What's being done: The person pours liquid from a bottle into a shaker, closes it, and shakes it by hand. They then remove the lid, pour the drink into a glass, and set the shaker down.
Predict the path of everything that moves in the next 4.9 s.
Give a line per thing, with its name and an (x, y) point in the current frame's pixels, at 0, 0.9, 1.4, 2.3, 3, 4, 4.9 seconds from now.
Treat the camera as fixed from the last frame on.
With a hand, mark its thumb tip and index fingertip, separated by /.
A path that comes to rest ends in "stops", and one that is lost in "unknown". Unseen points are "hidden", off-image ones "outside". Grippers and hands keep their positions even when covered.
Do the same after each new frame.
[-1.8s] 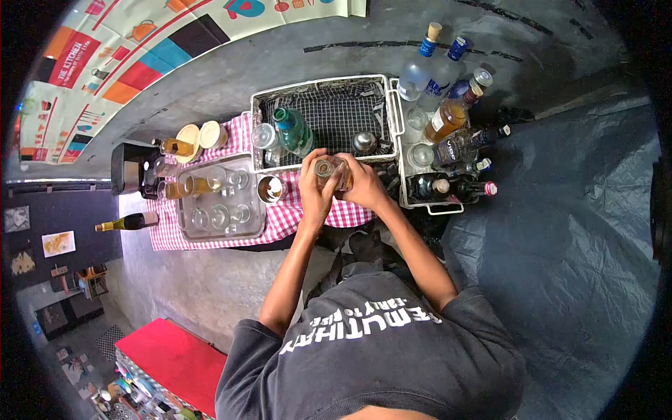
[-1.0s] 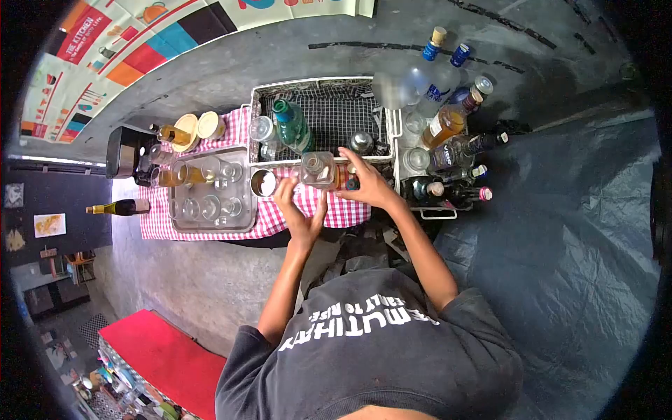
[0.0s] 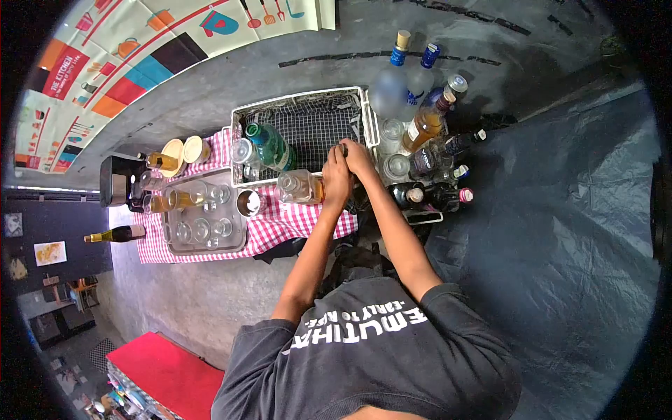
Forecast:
domed steel shaker lid: (342, 150) (355, 174) (287, 238) (248, 218) (240, 200) (239, 202) (232, 203)
left hand: (347, 169)/(339, 145) (365, 194)/(342, 151) (289, 247)/(289, 211) (234, 220)/(223, 194) (261, 216)/(244, 189) (260, 215)/(248, 188) (249, 226)/(235, 192)
right hand: (340, 148)/(341, 141) (368, 167)/(376, 163) (296, 244)/(307, 219) (256, 210)/(267, 212) (240, 198)/(247, 189) (237, 201)/(244, 192) (220, 204)/(231, 192)

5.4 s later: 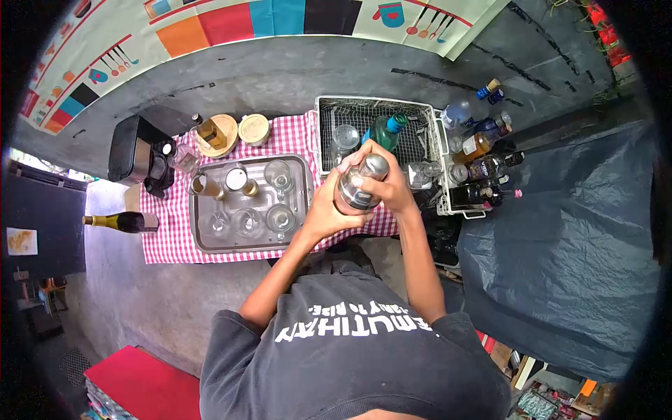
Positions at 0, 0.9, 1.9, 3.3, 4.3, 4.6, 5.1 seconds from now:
steel cocktail shaker body: (351, 196) (354, 182) (363, 200) (364, 192) (378, 192) (379, 196) (367, 190)
domed steel shaker lid: (370, 171) (376, 159) (394, 185) (386, 155) (413, 167) (419, 176) (399, 154)
left hand: (372, 215)/(354, 161) (378, 210)/(363, 152) (382, 227)/(371, 164) (385, 211)/(372, 145) (394, 223)/(377, 161) (392, 226)/(381, 159) (382, 226)/(384, 159)
right hand: (355, 182)/(360, 164) (359, 165)/(364, 153) (378, 190)/(382, 171) (383, 171)/(371, 144) (404, 165)/(402, 148) (408, 185)/(407, 155) (384, 194)/(384, 136)

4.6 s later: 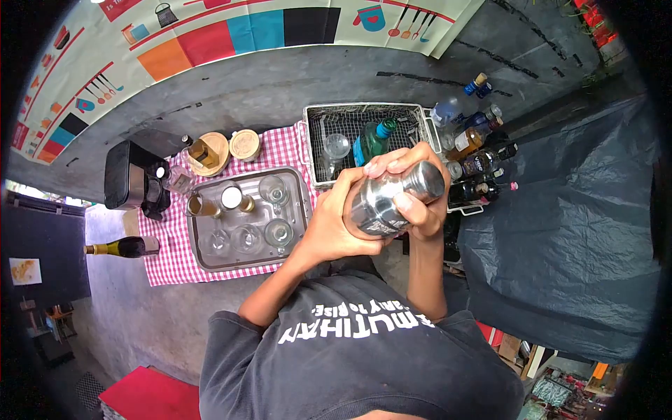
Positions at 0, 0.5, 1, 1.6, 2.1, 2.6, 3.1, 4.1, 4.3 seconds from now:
steel cocktail shaker body: (371, 213) (360, 207) (373, 214) (374, 199) (376, 212) (376, 205) (380, 215) (386, 215) (388, 214)
domed steel shaker lid: (411, 187) (389, 167) (403, 173) (409, 163) (409, 169) (410, 166) (424, 181) (405, 175) (410, 178)
left hand: (388, 237)/(371, 172) (378, 239)/(375, 171) (396, 245)/(382, 174) (400, 226)/(368, 161) (392, 245)/(389, 189) (390, 241)/(388, 173) (396, 245)/(385, 169) (401, 247)/(367, 168) (385, 222)/(377, 185)
right hand: (399, 199)/(396, 168) (376, 210)/(372, 151) (383, 202)/(384, 157) (387, 189)/(399, 143) (406, 202)/(385, 154) (397, 200)/(387, 145) (404, 221)/(395, 160) (388, 204)/(413, 149) (409, 191)/(413, 161)

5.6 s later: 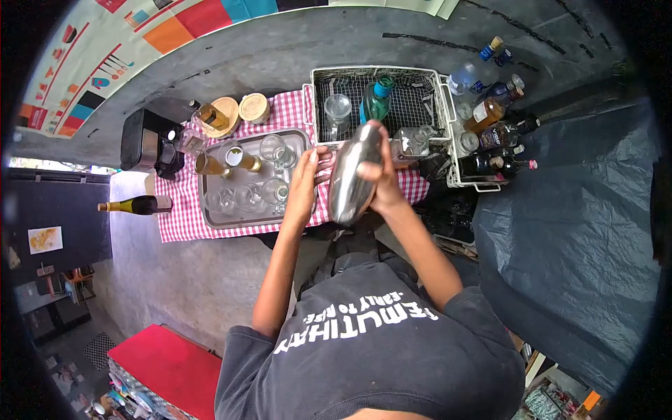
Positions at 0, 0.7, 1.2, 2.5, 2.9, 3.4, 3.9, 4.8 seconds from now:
steel cocktail shaker body: (349, 195) (334, 171) (355, 175) (352, 173) (350, 199) (354, 174) (349, 189) (342, 178)
domed steel shaker lid: (364, 145) (350, 119) (364, 128) (366, 130) (356, 163) (369, 136) (356, 141) (352, 164)
left hand: (313, 154)/(326, 151) (329, 169)/(316, 135) (310, 138)/(322, 126) (322, 166)/(326, 152) (365, 223)/(341, 151) (315, 165)/(329, 159) (322, 163)/(328, 152) (312, 195)/(329, 137)
right hand: (363, 169)/(368, 125) (346, 137)/(359, 97) (373, 129)/(345, 132) (357, 146)/(375, 107) (348, 182)/(360, 140) (367, 145)/(372, 118) (352, 162)/(359, 123) (325, 196)/(353, 148)

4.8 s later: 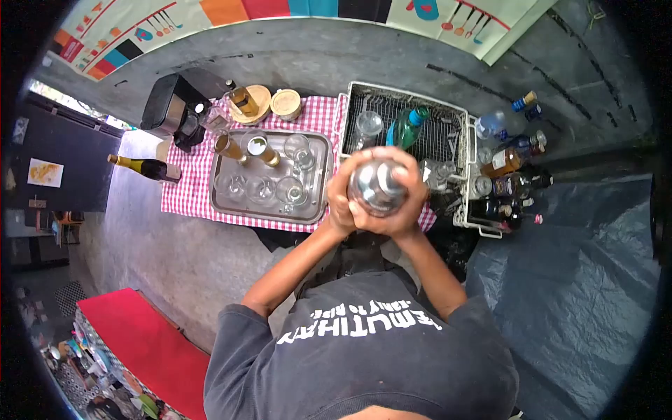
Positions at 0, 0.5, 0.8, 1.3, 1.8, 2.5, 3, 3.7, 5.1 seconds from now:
steel cocktail shaker body: (370, 193) (359, 202) (366, 203) (370, 209) (358, 213) (367, 209) (376, 209) (377, 220) (316, 186)
domed steel shaker lid: (382, 183) (370, 167) (374, 183) (383, 180) (366, 176) (374, 173) (387, 172) (391, 181) (331, 177)
left hand: (338, 202)/(363, 151) (346, 173)/(354, 163) (353, 195)/(358, 173) (362, 185)/(364, 174) (348, 187)/(351, 177) (359, 188)/(359, 173) (373, 191)/(370, 176) (368, 198)/(370, 180) (314, 202)/(320, 153)
right hand: (349, 207)/(389, 168) (358, 180)/(378, 148) (360, 203)/(386, 164) (374, 185)/(393, 161) (357, 184)/(373, 157) (366, 183)/(383, 155) (382, 177)/(395, 156) (383, 202)/(400, 164) (302, 210)/(343, 168)

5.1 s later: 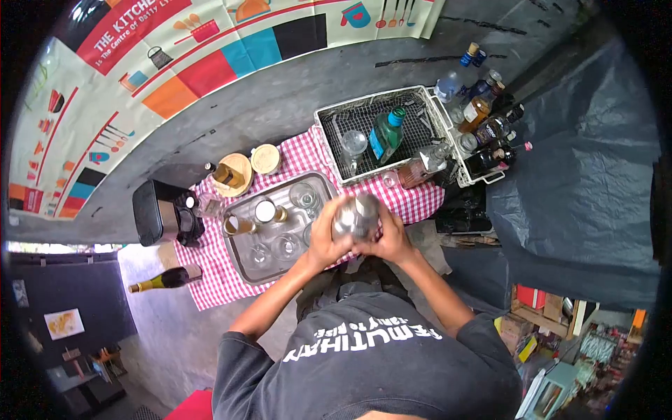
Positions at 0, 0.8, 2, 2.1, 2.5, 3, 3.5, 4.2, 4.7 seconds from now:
steel cocktail shaker body: (353, 224) (350, 221) (335, 240) (335, 242) (342, 207) (330, 225) (341, 235) (334, 207) (329, 205)
domed steel shaker lid: (361, 210) (359, 205) (344, 202) (343, 210) (343, 181) (330, 254) (342, 203) (340, 185) (333, 185)
left hand: (358, 238)/(340, 194) (345, 234)/(341, 187) (338, 202)/(337, 204) (337, 201)/(339, 219) (342, 222)/(333, 181) (324, 243)/(329, 222) (342, 202)/(332, 218) (337, 227)/(334, 176) (329, 223)/(328, 173)
right hand: (352, 249)/(366, 197) (346, 249)/(371, 187) (349, 212)/(346, 219) (350, 210)/(345, 232) (345, 231)/(356, 189) (336, 235)/(340, 214) (349, 208)/(346, 218) (337, 233)/(352, 174) (332, 226)/(350, 180)

